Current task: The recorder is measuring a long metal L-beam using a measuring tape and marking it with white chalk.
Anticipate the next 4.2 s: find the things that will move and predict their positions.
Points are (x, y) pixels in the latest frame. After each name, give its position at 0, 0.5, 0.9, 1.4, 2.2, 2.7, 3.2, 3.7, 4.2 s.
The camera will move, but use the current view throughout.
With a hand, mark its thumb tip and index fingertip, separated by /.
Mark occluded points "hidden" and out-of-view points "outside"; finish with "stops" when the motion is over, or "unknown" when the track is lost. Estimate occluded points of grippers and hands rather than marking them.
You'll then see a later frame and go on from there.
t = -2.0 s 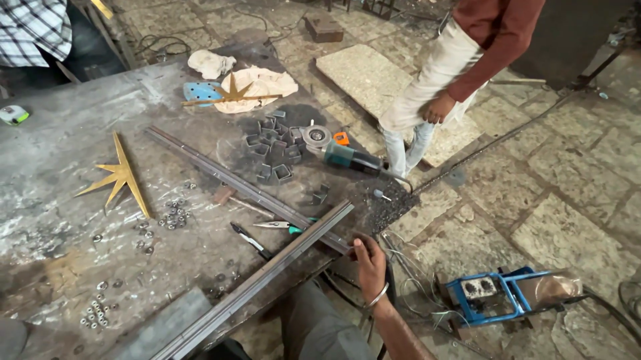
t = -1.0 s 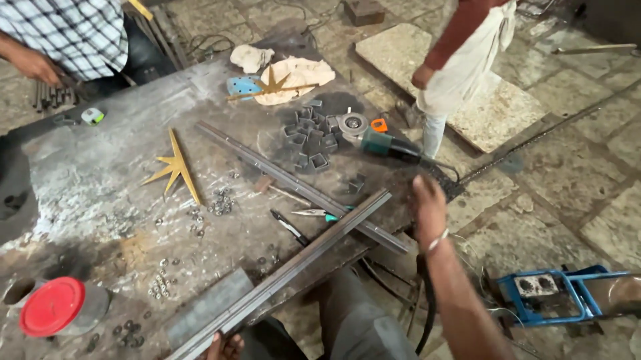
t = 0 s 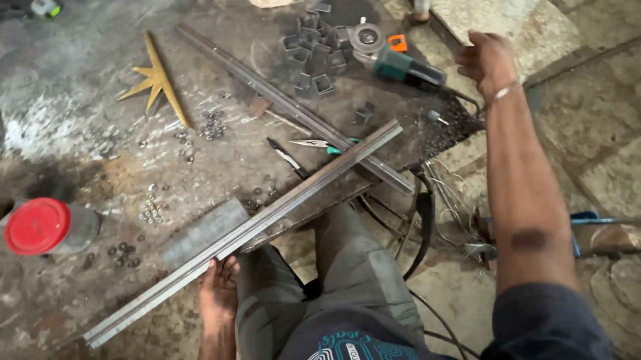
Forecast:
long metal L-beam with orange streaks: (250, 230) (242, 247) (217, 270) (215, 279) (205, 266) (257, 235) stops
left hand: (211, 263)/(215, 260) (236, 263)/(246, 257) (234, 270)/(241, 263) (213, 293)/(225, 283) (165, 312)/(181, 310) (248, 333)/(249, 325) outside outside outside
right hand: (469, 34)/(464, 38) (318, 198)/(317, 183) (267, 248)/(256, 227) (270, 248)/(259, 227) (290, 227)/(284, 207) (403, 236)/(408, 217) (454, 272)/(463, 292) (457, 266)/(465, 291) (457, 280)/(457, 294)

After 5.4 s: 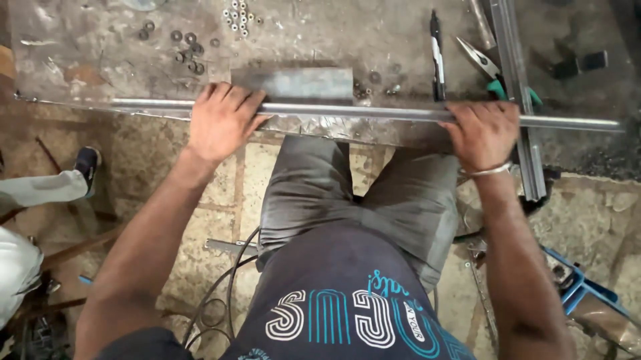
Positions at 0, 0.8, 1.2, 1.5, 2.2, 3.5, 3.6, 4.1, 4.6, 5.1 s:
long metal L-beam with orange streaks: (340, 111) (350, 99) (359, 94) (371, 106) (347, 112) (346, 88) stops
orange and white tape measure: hidden hidden hidden hidden hidden outside outside outside (614, 171) (519, 177)
left hand: (267, 119)/(260, 91) (282, 111)/(255, 78) (288, 112)/(262, 64) (335, 167)/(327, 127) (318, 188)/(309, 159) (322, 168)/(321, 154) (317, 162)/(316, 147) (322, 155)/(322, 140) (475, 164)/(482, 147) (422, 188)/(457, 136)
right hand: (440, 121)/(453, 104) (445, 97)/(476, 100) (466, 110)/(497, 97) (481, 184)/(498, 183) (426, 95)/(443, 82) (417, 264)/(428, 242) (519, 204)/(525, 192) outside (469, 178)/(533, 168) (444, 176)/(458, 158)

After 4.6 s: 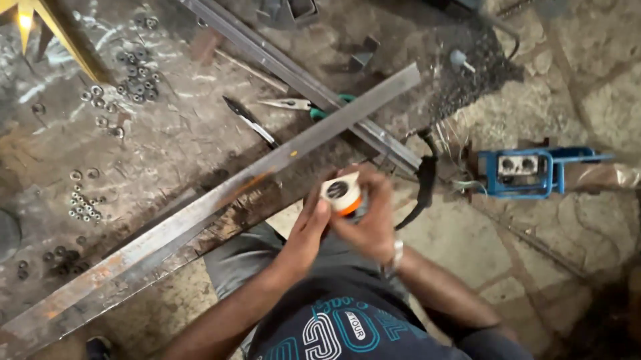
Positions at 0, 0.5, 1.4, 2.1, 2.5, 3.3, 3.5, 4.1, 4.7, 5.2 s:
orange and white tape measure: (343, 194) (315, 225) (108, 310) (156, 304) (164, 296) (166, 304) (167, 302) (174, 295) (204, 256) (213, 232)
left hand: (321, 203)/(328, 175) (310, 241)/(297, 190) (97, 309)/(92, 303) (151, 294)/(148, 289) (161, 288)/(157, 281) (175, 286)/(172, 282) (176, 284)/(172, 281) (183, 277)/(177, 275) (212, 239)/(205, 238) (227, 219)/(218, 217)
right hand: (331, 210)/(364, 170) (308, 229)/(312, 204) (456, 78)/(456, 86) (438, 88)/(435, 85) (438, 79)/(435, 82) (433, 70)/(430, 76) (434, 71)/(433, 77) (433, 70)/(431, 73) (436, 68)/(436, 74) (431, 64)/(430, 69)

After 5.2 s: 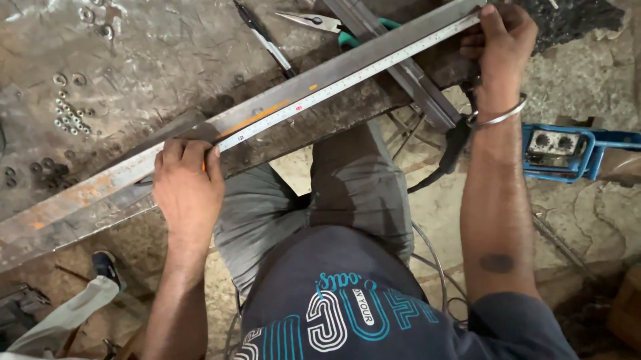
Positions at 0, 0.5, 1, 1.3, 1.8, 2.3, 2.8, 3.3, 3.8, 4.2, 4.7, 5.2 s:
long metal L-beam with orange streaks: (225, 122) (225, 122) (225, 122) (225, 122) (230, 118) (239, 115) (233, 120) (247, 124) (239, 132) (209, 147) (210, 102) (191, 104)
orange and white tape measure: (200, 160) (202, 154) (219, 149) (213, 150) (205, 137) (206, 133) (206, 135) (224, 145) (213, 160) (207, 205) (203, 216) (196, 210)
left hand: (216, 150)/(206, 146) (216, 148)/(206, 144) (229, 146)/(217, 141) (230, 145)/(218, 142) (223, 131)/(212, 128) (222, 124)/(210, 121) (226, 129)/(214, 126) (239, 140)/(230, 133) (231, 157)/(221, 148) (226, 202)/(216, 197) (219, 211)/(210, 207) (213, 201)/(204, 193)
right hand: (489, 6)/(485, 12) (490, 7)/(485, 20) outside/(500, 5) (405, 33)/(409, 16) (391, 66)/(380, 37) (380, 53)/(376, 8) (372, 93)/(372, 54) (464, 74)/(495, 48) (509, 34)/(520, 22) (408, 54)/(409, 41) (267, 99)/(247, 61) (254, 107)/(242, 73)

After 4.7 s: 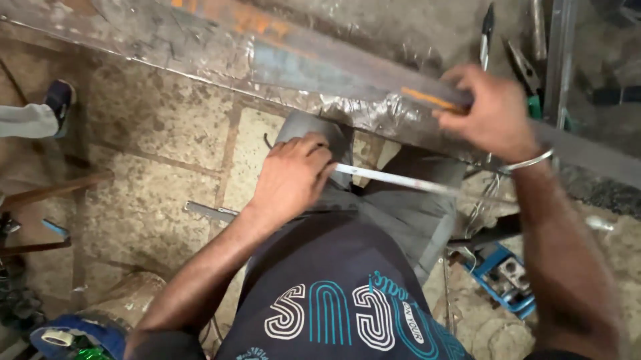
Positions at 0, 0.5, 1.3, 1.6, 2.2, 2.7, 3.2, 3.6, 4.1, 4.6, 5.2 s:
long metal L-beam with orange streaks: (401, 82) (399, 74) (440, 117) stops
orange and white tape measure: (314, 162) (316, 153) (330, 106) (334, 110) (338, 100) (257, 99) (353, 129) (409, 147) (407, 147) (411, 132) (390, 128)
green angle grinder: outside outside outside outside outside (635, 123) hidden hidden hidden hidden hidden
left hand: (332, 168)/(325, 159) (335, 157)/(332, 145) (346, 113)/(343, 102) (350, 118)/(348, 107) (355, 107)/(352, 94) (269, 99)/(264, 88) (369, 135)/(365, 125) (372, 139)/(364, 130) (382, 140)/(371, 132) (391, 128)/(388, 123) (399, 129)/(395, 127)
right hand: (434, 115)/(449, 77) (431, 115)/(450, 85) (552, 123)/(605, 100) outside (634, 134)/outside outside outside (613, 230)/(613, 227) (610, 221)/(601, 218) (597, 216)/(588, 221) (589, 234)/(605, 229)

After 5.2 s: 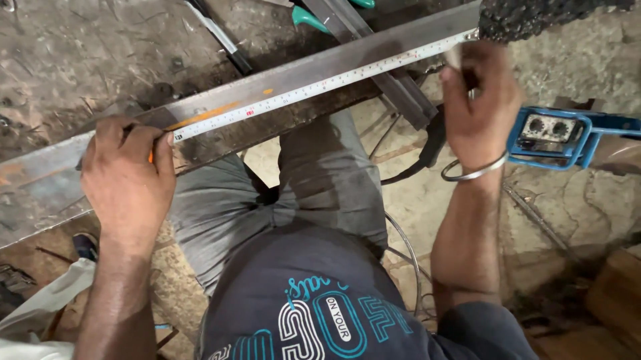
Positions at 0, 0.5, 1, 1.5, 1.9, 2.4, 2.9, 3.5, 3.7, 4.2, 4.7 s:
orange and white tape measure: (150, 152) (149, 157) (149, 155) (150, 155) (151, 153) (166, 145) (171, 143) (168, 143) (168, 141) (167, 143) (165, 150)
white chalk stick: (455, 58) (428, 61) (425, 56) (419, 54) (461, 54) (346, 110) (287, 111) (313, 98) (319, 94) (321, 88) (322, 94)
left hand: (165, 142)/(157, 145) (166, 147)/(156, 149) (166, 145)/(156, 149) (169, 141)/(158, 145) (169, 144)/(159, 145) (179, 144)/(164, 145) (183, 141)/(166, 145) (179, 140)/(162, 144) (177, 139)/(161, 142) (180, 136)/(161, 143) (179, 142)/(166, 146)
right hand: (456, 69)/(465, 50) (433, 54)/(438, 46) (428, 52)/(435, 46) (427, 51)/(432, 48) (476, 42)/(478, 38) (419, 73)/(428, 71) (382, 64)/(385, 56) (397, 57)/(404, 51) (395, 57)/(399, 53) (390, 57)/(394, 53) (376, 69)/(383, 66)

